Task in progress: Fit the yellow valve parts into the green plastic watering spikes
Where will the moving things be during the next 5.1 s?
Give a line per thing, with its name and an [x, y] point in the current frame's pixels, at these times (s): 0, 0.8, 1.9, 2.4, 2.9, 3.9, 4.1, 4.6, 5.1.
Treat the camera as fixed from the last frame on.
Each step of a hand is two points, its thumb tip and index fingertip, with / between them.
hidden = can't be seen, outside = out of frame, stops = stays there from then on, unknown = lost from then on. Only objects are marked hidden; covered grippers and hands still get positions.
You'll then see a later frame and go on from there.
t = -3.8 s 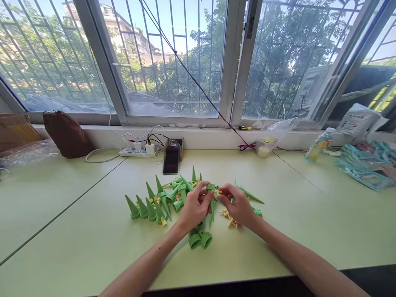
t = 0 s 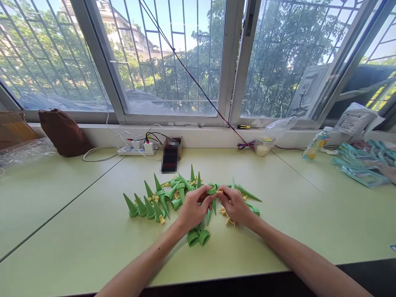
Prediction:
green plastic watering spike: [213, 199] [213, 198] [212, 201] [210, 196] [213, 203] [212, 206] stops
left hand: [216, 195]/[214, 195] [214, 195]/[214, 195] [216, 193]/[211, 192] [212, 187]/[208, 186] [216, 198]/[215, 194] stops
right hand: [218, 193]/[221, 201] [218, 193]/[221, 202] [217, 193]/[221, 202] [226, 182]/[223, 187] [227, 188]/[226, 188] [226, 192]/[224, 193] [226, 192]/[224, 194] [225, 192]/[223, 195] [224, 184]/[222, 187]

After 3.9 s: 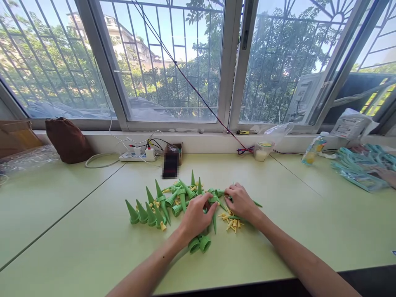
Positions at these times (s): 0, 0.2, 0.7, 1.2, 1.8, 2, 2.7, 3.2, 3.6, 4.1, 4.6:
green plastic watering spike: [213, 212] [214, 212] [213, 212] [213, 211] [213, 207] [213, 207] [211, 205] stops
left hand: [217, 203]/[215, 201] [217, 203]/[215, 201] [217, 203]/[215, 201] [217, 203]/[215, 201] [215, 200]/[213, 197] [215, 199]/[212, 197] [213, 195]/[210, 194] [212, 194]/[208, 194] stops
right hand: [227, 197]/[225, 199] [227, 198]/[225, 199] [227, 198]/[224, 200] [225, 190]/[223, 192] [221, 190]/[220, 194] [220, 193]/[220, 196] stops

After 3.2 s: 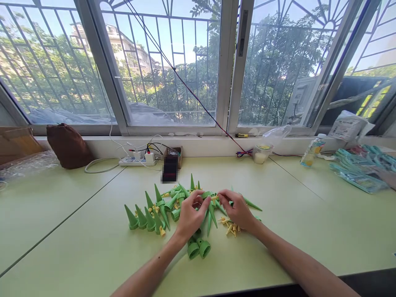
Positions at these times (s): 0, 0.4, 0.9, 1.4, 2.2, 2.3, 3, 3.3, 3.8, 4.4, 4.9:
left hand: [211, 198]/[207, 197] [210, 198]/[207, 198] [210, 197]/[206, 197] [209, 196]/[205, 197] [212, 199]/[208, 198] [213, 199]/[208, 197] [216, 204]/[213, 202] stops
right hand: [220, 196]/[217, 201] [220, 196]/[218, 201] [220, 197]/[218, 202] [219, 198]/[217, 202] [219, 198]/[219, 204] [218, 198]/[219, 204] [218, 199]/[223, 209] stops

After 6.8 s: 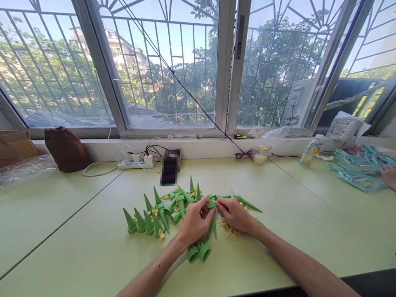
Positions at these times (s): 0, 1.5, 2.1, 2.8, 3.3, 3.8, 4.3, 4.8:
right hand: [217, 204]/[225, 212] [218, 206]/[226, 213] [219, 207]/[227, 213] [217, 203]/[222, 212] [217, 205]/[216, 209] stops

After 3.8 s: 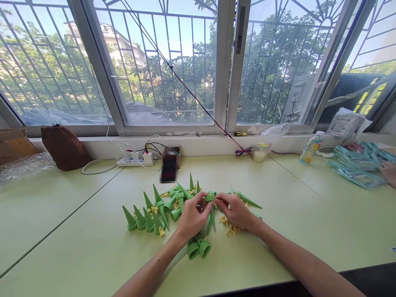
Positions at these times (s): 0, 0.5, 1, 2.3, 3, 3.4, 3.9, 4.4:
right hand: [216, 201]/[216, 207] [216, 201]/[218, 209] [216, 201]/[217, 208] [216, 203]/[222, 212] [216, 203]/[214, 208] [216, 203]/[214, 208] [216, 204]/[217, 210] [216, 206]/[222, 212]

